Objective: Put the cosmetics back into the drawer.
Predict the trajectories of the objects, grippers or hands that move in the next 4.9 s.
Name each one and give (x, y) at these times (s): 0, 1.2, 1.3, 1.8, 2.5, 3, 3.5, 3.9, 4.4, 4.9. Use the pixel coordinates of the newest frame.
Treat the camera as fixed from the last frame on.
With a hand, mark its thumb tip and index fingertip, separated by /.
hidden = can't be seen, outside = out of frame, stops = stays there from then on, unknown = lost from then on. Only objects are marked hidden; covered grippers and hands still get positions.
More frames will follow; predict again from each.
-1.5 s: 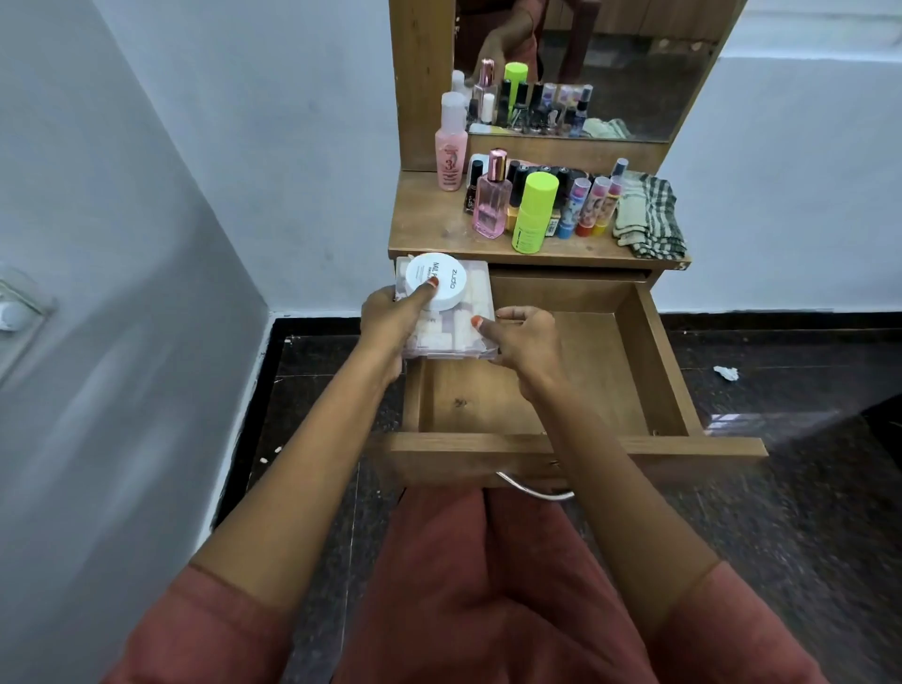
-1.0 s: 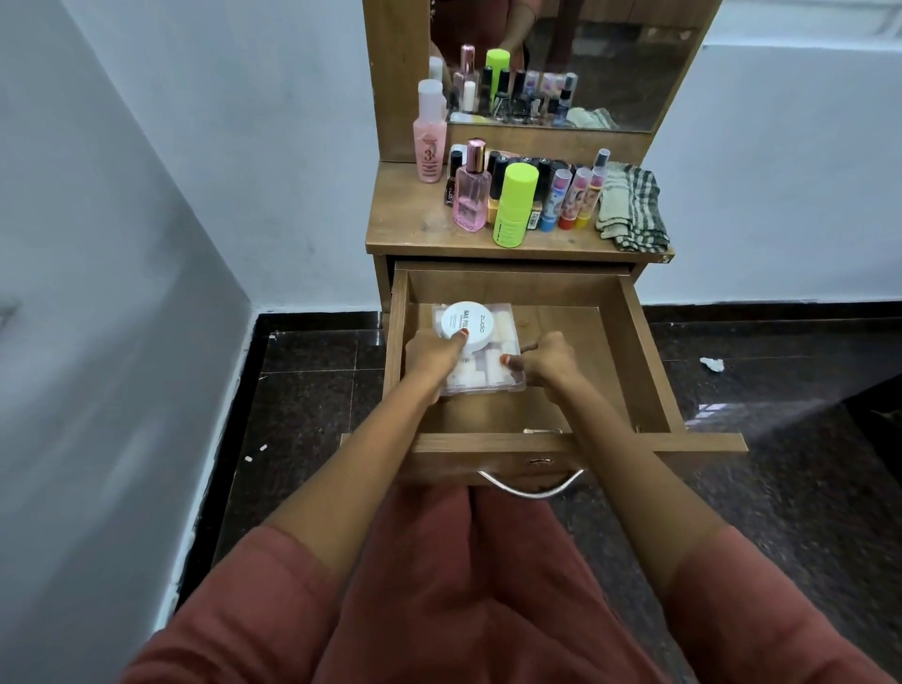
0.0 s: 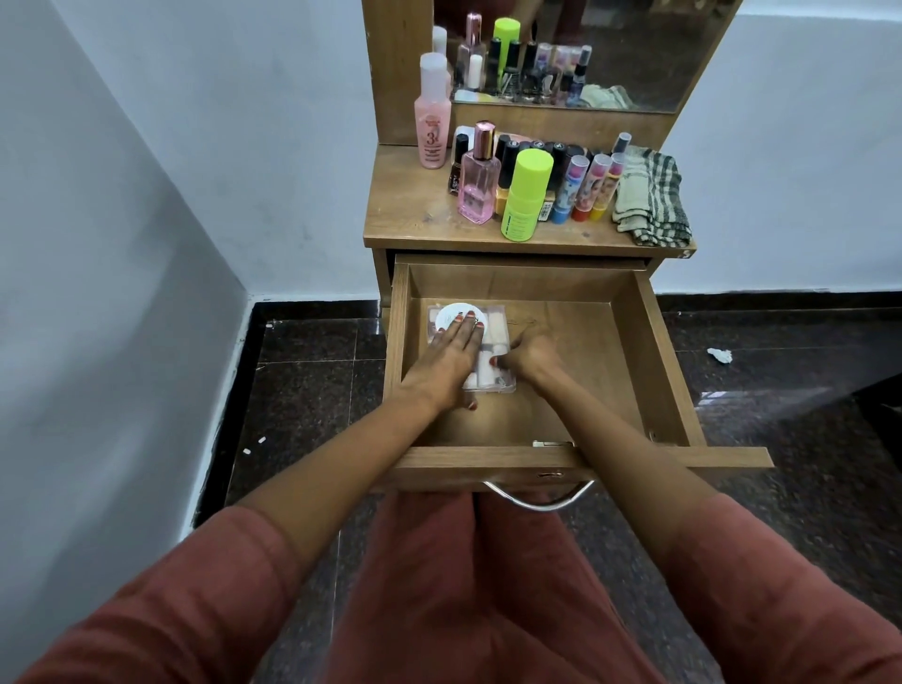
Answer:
clear plastic box of false nails: (474, 348) (453, 338) stops
round white tub: (459, 323) (434, 303) (434, 300) (445, 305) (435, 304) stops
pink perfume bottle with metallic cap: (479, 178) (479, 178) (479, 178) (479, 178) (479, 179) (499, 224) (554, 299) (579, 295) (596, 284) (585, 295)
lime green bottle: (526, 195) (526, 195) (526, 195) (526, 195) (526, 193) (538, 229) (592, 304) (611, 297) (616, 291) (618, 291)
left hand: (470, 393)/(476, 316) (431, 320)/(440, 303) (430, 317)/(438, 297) (434, 300)/(446, 285) (490, 189)/(469, 149) (500, 229)/(485, 196) (547, 305)/(539, 279) (568, 302)/(563, 282) (571, 305)/(569, 282) (559, 312)/(561, 303)
right hand: (491, 363)/(503, 368) (473, 314)/(458, 296) (470, 312)/(457, 295) (498, 298)/(496, 281) (510, 190)/(550, 171) (523, 225)/(557, 203) (589, 307)/(609, 271) (616, 300)/(630, 275) (624, 297)/(641, 263) (623, 301)/(642, 262)

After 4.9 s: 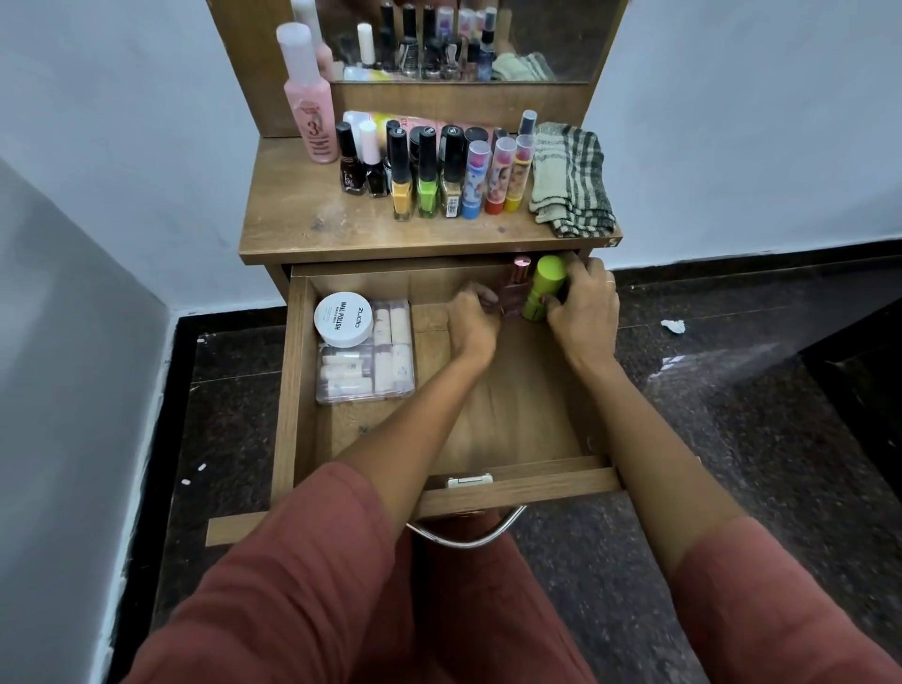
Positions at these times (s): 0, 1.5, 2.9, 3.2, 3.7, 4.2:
yellow nail polish with black cap: (402, 183) (413, 200) (466, 301) stops
green nail polish with black cap: (427, 182) (435, 205) (485, 299) stops
left hand: (486, 314)/(489, 303) (412, 173)/(411, 148) (452, 296)/(465, 275) (449, 291)/(459, 272) (368, 192)/(378, 178) (338, 144)/(323, 113)
right hand: (551, 299)/(567, 253) (443, 176)/(427, 149) (505, 281)/(487, 273) (502, 271)/(488, 261) (459, 175)/(446, 157) (452, 139)/(448, 112)

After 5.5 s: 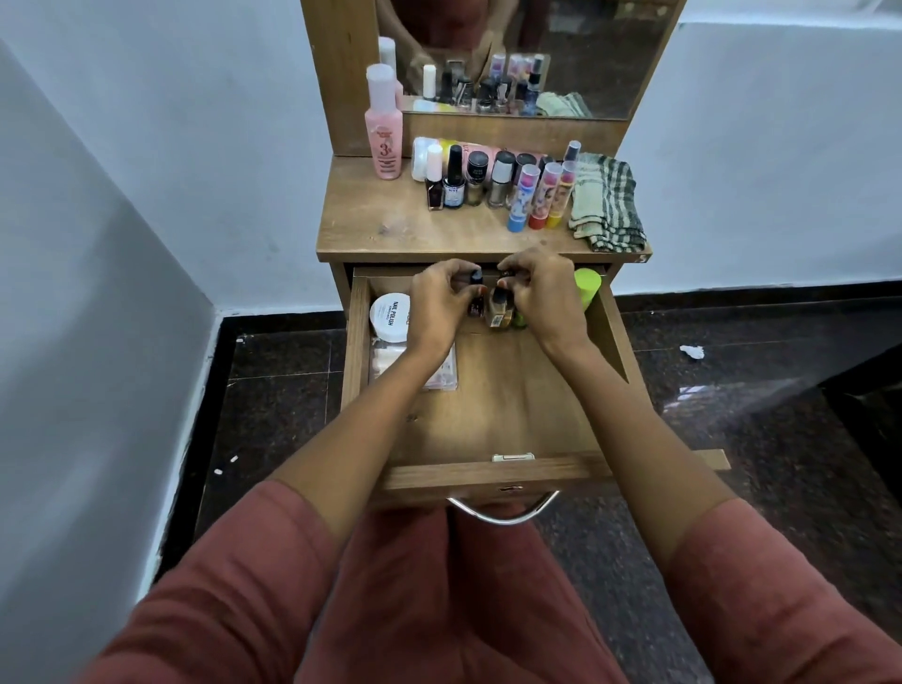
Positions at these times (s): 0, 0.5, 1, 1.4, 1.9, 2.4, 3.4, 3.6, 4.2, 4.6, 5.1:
blue lip balm tube: (523, 199) (523, 199) (523, 199) (523, 199) (526, 193) (526, 209) (561, 316) (567, 316) stops
red lip balm tube: (544, 196) (544, 196) (544, 196) (544, 196) (545, 197) (544, 212) (589, 318) stops
left hand: (475, 290)/(474, 271) (471, 303)/(476, 286) (460, 302)/(474, 280) (478, 259)/(487, 244) (530, 184)/(523, 157) (535, 197)/(529, 181) (570, 322)/(572, 309) (573, 323)/(575, 309) (574, 311)/(576, 293) (523, 230)/(522, 217) (434, 164)/(430, 138)
right hand: (508, 280)/(501, 265) (500, 291)/(496, 279) (502, 293)/(496, 275) (531, 249)/(524, 243) (562, 177)/(551, 148) (566, 192)/(551, 176) (602, 316)/(594, 300) (601, 315)/(593, 299) (602, 305)/(597, 287) (580, 211)/(578, 188) (564, 172)/(566, 147)

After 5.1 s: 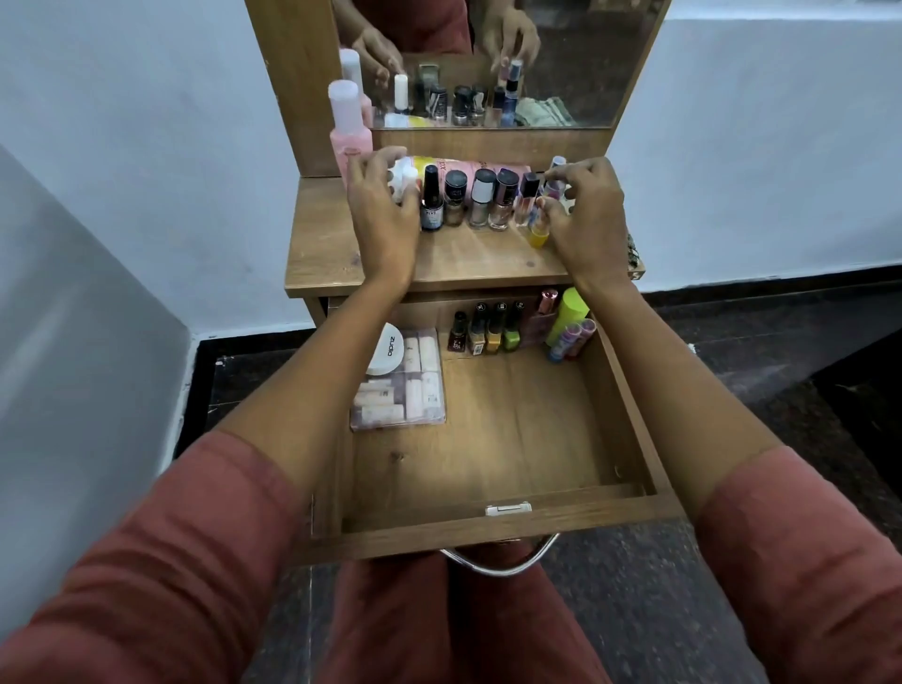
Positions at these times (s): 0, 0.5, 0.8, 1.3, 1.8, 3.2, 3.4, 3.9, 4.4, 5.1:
yellow lip balm tube: (541, 221) (544, 234) (551, 265) (559, 331) (554, 343) stops
black nail polish with white cap: (409, 195) (421, 216) (469, 260) (529, 329) (538, 341) stops
small blue spray bottle: (555, 173) (555, 173) (555, 173) (555, 173) (555, 173) (553, 197) (554, 200) (578, 234) (595, 326) (594, 350)
slim peach bottle with black cap: (526, 200) (526, 200) (526, 200) (526, 200) (526, 200) (530, 198) (534, 199) (558, 222) (571, 321) (579, 350)
left hand: (410, 186)/(404, 157) (419, 197)/(414, 177) (472, 239)/(464, 218) (529, 322)/(531, 303) (538, 333)/(542, 319) (523, 165)/(531, 151) (524, 169)/(532, 167) (554, 209)/(563, 203) (575, 313)/(582, 298) (575, 353)/(582, 344)
right hand: (550, 190)/(550, 163) (549, 208)/(547, 189) (554, 239)/(552, 218) (573, 318)/(561, 296) (568, 329)/(556, 315) (561, 169)/(565, 136) (562, 178)/(561, 156) (586, 209)/(580, 185) (606, 301)/(597, 281) (599, 342)/(592, 324)

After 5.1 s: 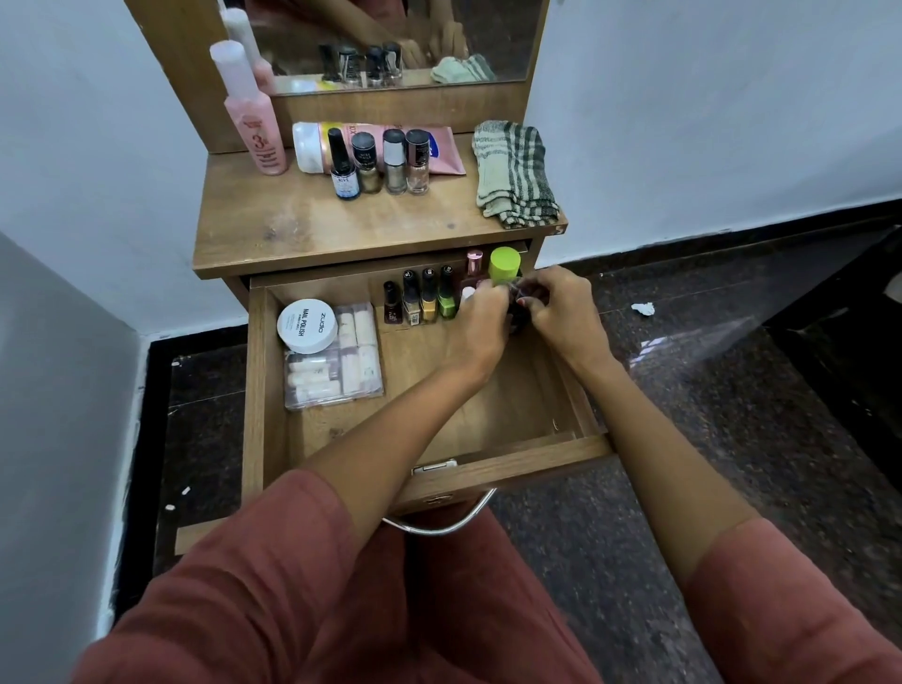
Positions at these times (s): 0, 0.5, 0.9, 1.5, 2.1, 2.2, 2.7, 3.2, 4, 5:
silver grey nail polish: (395, 161) (395, 161) (395, 161) (410, 195) (426, 230) (428, 254) (426, 302) (433, 310) (431, 309) (429, 319)
rose gold nail polish: (417, 162) (417, 162) (417, 162) (419, 165) (447, 231) (449, 253) (446, 304) (450, 311) stops
left hand: (504, 312)/(512, 304) (497, 305)/(503, 302) (440, 202)/(447, 190) (388, 121)/(396, 125) (429, 213)/(433, 195) (432, 237)/(433, 218) (429, 314)/(433, 294) (430, 319)/(435, 300) (420, 300)/(429, 273) (345, 157)/(339, 144)
right hand: (528, 300)/(521, 283) (526, 290)/(523, 272) (468, 217)/(467, 201) (423, 155)/(415, 126) (446, 220)/(442, 188) (450, 242)/(445, 212) (452, 311)/(440, 286) (455, 307)/(442, 284) (448, 287)/(442, 265) (371, 176)/(367, 146)

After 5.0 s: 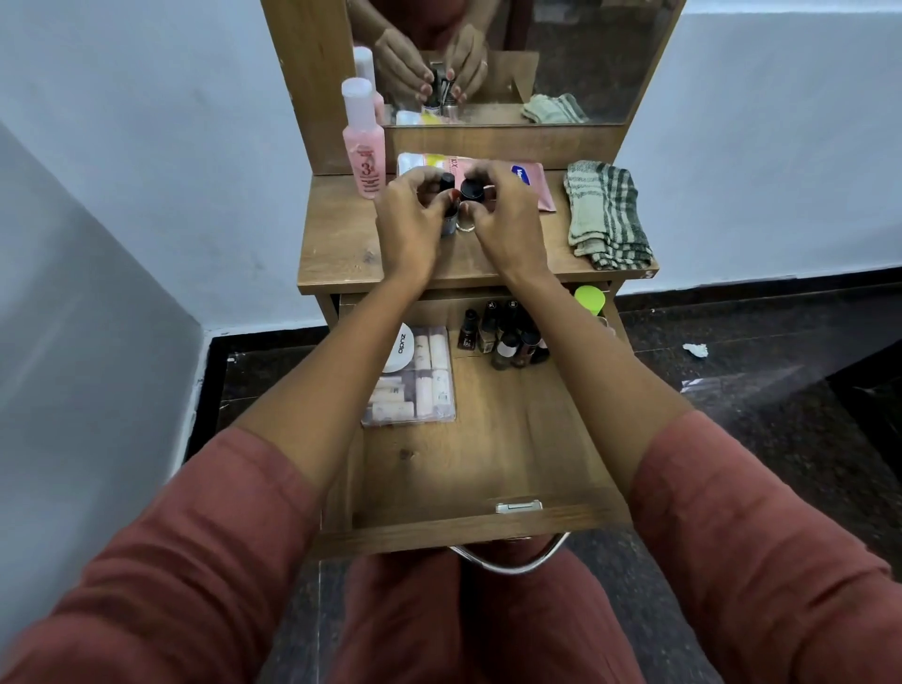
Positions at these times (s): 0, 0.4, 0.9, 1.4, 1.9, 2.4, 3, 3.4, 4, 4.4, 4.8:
black polish bottle with pale blue label: (447, 203) (452, 255) (468, 341) stops
gold glitter nail polish: (469, 206) (479, 256) (489, 345) stops
tall pink bottle with white cap: (364, 141) (364, 141) (364, 141) (364, 141) (364, 141) (364, 141) (363, 138) (364, 133) (346, 181) (378, 290) (434, 344)
pink Vaseline lotion tube: (475, 176) (475, 176) (475, 176) (475, 176) (475, 176) (475, 176) (472, 182) (470, 183) (461, 231) (489, 337) (524, 413)
left hand: (451, 191)/(447, 178) (456, 240)/(452, 222) (467, 335)/(466, 323) (466, 347)/(468, 333) (459, 347)/(460, 326) (434, 305)/(443, 288) (373, 179)/(340, 150) (386, 157)/(347, 129) (371, 206)/(339, 185) (404, 317)/(379, 290) (453, 364)/(425, 337)
right hand: (474, 210)/(473, 182) (472, 249)/(478, 225) (492, 345)/(486, 318) (496, 349)/(483, 325) (496, 350)/(483, 321) (495, 303)/(488, 297) (441, 200)/(454, 147) (434, 205)/(437, 148) (423, 269)/(435, 222) (456, 379)/(458, 324) (502, 455)/(501, 389)

